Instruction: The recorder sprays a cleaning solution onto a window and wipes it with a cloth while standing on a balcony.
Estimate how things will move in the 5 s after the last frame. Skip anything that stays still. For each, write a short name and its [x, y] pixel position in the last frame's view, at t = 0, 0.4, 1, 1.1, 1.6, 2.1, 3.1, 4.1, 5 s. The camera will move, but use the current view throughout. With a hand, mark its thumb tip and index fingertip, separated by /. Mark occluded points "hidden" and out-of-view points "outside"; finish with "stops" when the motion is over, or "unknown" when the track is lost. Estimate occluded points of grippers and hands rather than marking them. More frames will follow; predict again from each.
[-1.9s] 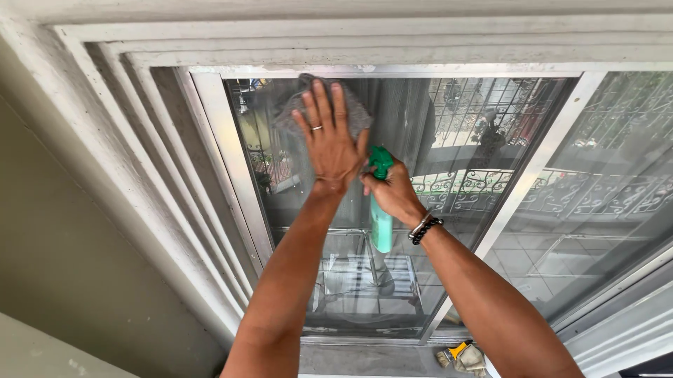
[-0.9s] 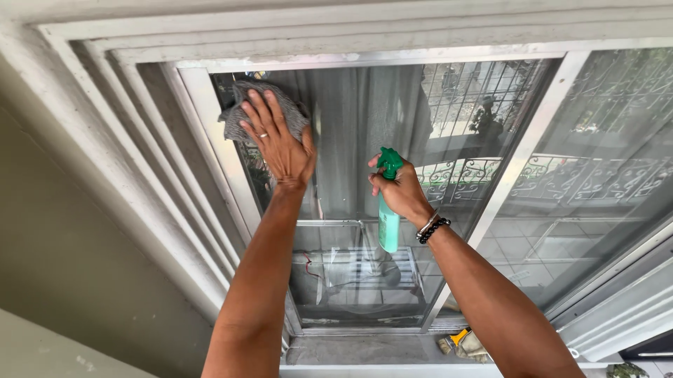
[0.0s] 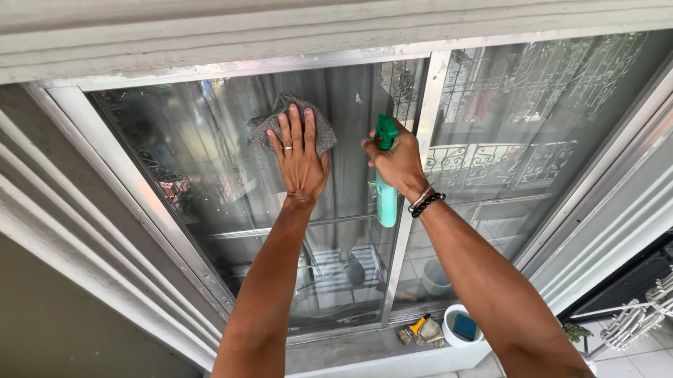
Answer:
gray cleaning cloth: [292, 128] [322, 119] [279, 126] [274, 129] [234, 150] [169, 170] [213, 185] [352, 176] [326, 186]
green spray bottle: [386, 176] [388, 177] [391, 175] [387, 181] [334, 208] [257, 227] [283, 234] [399, 219] [371, 228]
left hand: [327, 149]/[305, 110] [355, 144]/[341, 101] [308, 140]/[280, 106] [304, 146]/[279, 110] [266, 172]/[243, 134] [194, 190]/[171, 152] [242, 205]/[213, 172] [368, 205]/[365, 168] [342, 211]/[338, 176]
right hand: [365, 142]/[372, 134] [367, 144]/[370, 138] [363, 142]/[374, 138] [360, 149]/[371, 141] [306, 179]/[319, 173] [228, 200]/[242, 194] [256, 206]/[269, 199] [390, 190]/[396, 186] [357, 204]/[364, 196]

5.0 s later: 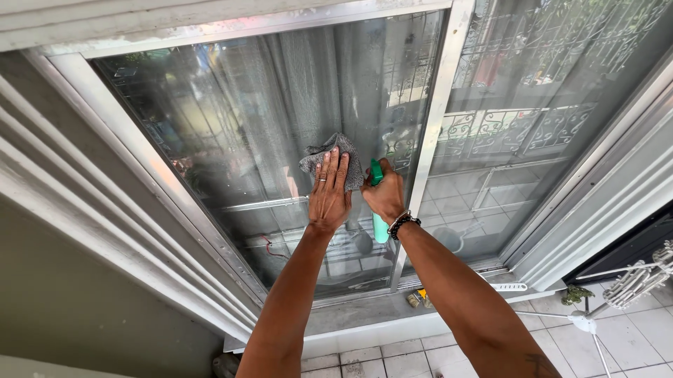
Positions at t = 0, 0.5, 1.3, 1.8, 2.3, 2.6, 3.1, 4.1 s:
gray cleaning cloth: [332, 163] [294, 166] [190, 187] [173, 194] [216, 197] [245, 191] [284, 183] [344, 173]
green spray bottle: [379, 205] [341, 211] [259, 231] [240, 239] [273, 235] [294, 231] [331, 225] [381, 218]
left hand: [348, 188]/[345, 153] [316, 190]/[307, 155] [222, 207]/[197, 173] [204, 218]/[175, 185] [239, 217]/[215, 186] [266, 211]/[248, 180] [309, 205]/[290, 173] [359, 198]/[352, 165]
right hand: [365, 180]/[371, 173] [321, 184]/[331, 178] [228, 206]/[243, 202] [209, 217]/[219, 209] [247, 211]/[257, 205] [274, 208]/[281, 197] [311, 198]/[321, 190] [362, 189]/[373, 183]

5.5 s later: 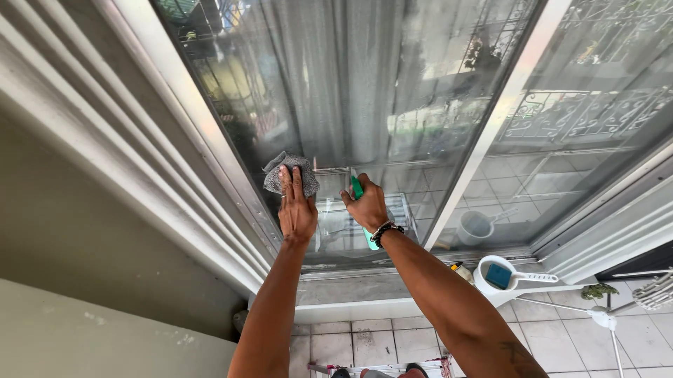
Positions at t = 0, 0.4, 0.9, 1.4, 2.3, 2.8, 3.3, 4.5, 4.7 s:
gray cleaning cloth: [290, 175] [265, 178] [272, 179] [331, 174] [341, 202] [330, 221] [340, 245] [366, 272] [368, 269]
green spray bottle: [365, 215] [326, 216] [321, 215] [364, 213] [366, 239] [353, 250] [356, 264] [377, 282] [379, 281]
left hand: [308, 196]/[293, 166] [281, 199]/[264, 169] [287, 201]/[274, 173] [342, 196]/[334, 169] [349, 221]/[341, 201] [335, 237]/[327, 222] [345, 256]/[338, 243] [370, 279]/[365, 268] [370, 278]/[366, 266]
right hand: [342, 193]/[355, 187] [300, 198]/[313, 194] [296, 199]/[309, 197] [349, 195]/[358, 189] [352, 219]/[352, 210] [341, 238]/[340, 231] [349, 258]/[346, 250] [372, 281]/[372, 270] [375, 282]/[377, 265]

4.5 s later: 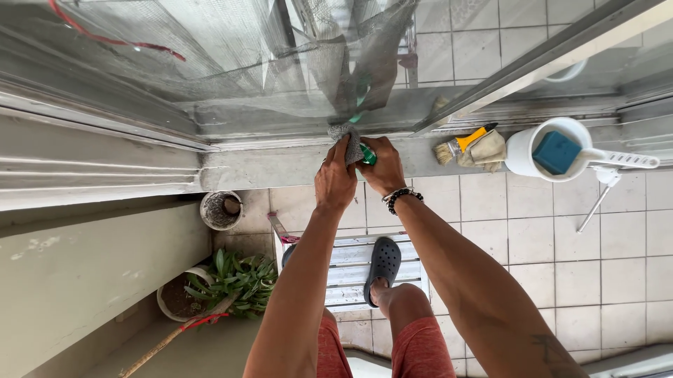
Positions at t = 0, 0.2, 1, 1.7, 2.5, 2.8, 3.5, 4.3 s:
green spray bottle: [367, 158] [370, 160] [363, 174] stops
right hand: [356, 163]/[360, 137] [362, 171]/[376, 130] unknown

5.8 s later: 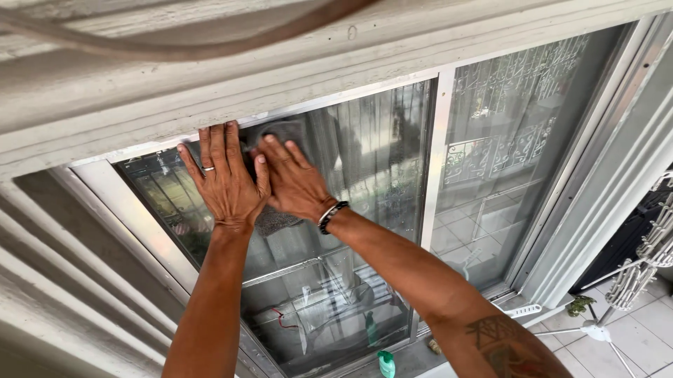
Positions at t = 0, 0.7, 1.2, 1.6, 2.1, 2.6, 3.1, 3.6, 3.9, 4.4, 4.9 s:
gray cleaning cloth: [276, 168] [390, 134] [264, 161] [401, 131] [320, 149] [298, 161] [409, 127] [240, 158] [265, 164] [250, 161] [200, 173]
left hand: [258, 152]/[231, 122] [271, 164]/[260, 134] [254, 174]/[233, 147] [247, 169]/[222, 141] [252, 169]/[227, 139] [212, 180]/[193, 154] [263, 159]/[248, 126] [224, 169]/[204, 137] [166, 185]/[142, 156] [139, 196]/[113, 156] [164, 185]/[138, 152]
right hand: [260, 189]/[257, 148] [370, 135]/[401, 99] [253, 176]/[250, 141] [379, 137]/[405, 99] [291, 161]/[310, 122] [271, 173]/[276, 136] [386, 135]/[409, 96] [220, 183]/[219, 145] [242, 179]/[244, 140] [223, 177]/[226, 136] [181, 187]/[166, 153]

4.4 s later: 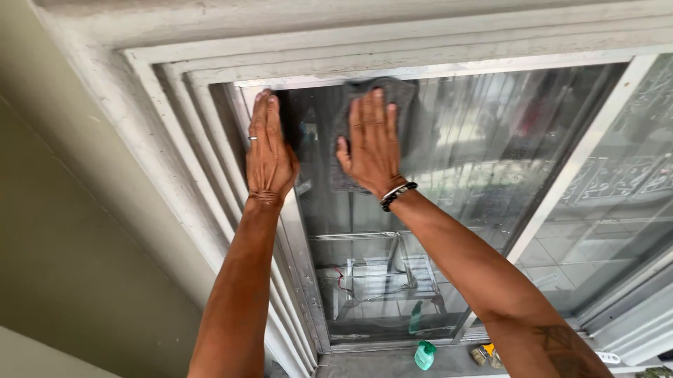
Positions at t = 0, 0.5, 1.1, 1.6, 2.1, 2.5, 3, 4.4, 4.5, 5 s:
gray cleaning cloth: [372, 128] [325, 130] [547, 125] [349, 135] [350, 137] [465, 126] [440, 129] [394, 136] [377, 139] [523, 161]
left hand: [271, 139]/[267, 96] [298, 134]/[288, 97] [295, 139]/[276, 101] [319, 144]/[296, 106] [313, 139]/[295, 104] [374, 139]/[378, 102] [371, 132]/[372, 99] [398, 150]/[385, 114] [398, 150]/[383, 112] [387, 160]/[391, 129]
right hand: [342, 138]/[358, 98] [304, 139]/[301, 103] [519, 125]/[576, 92] [323, 149]/[341, 108] [327, 151]/[333, 113] [437, 129]/[470, 93] [407, 127]/[445, 93] [348, 176]/[364, 132] [344, 177]/[356, 139] [491, 165]/[524, 137]

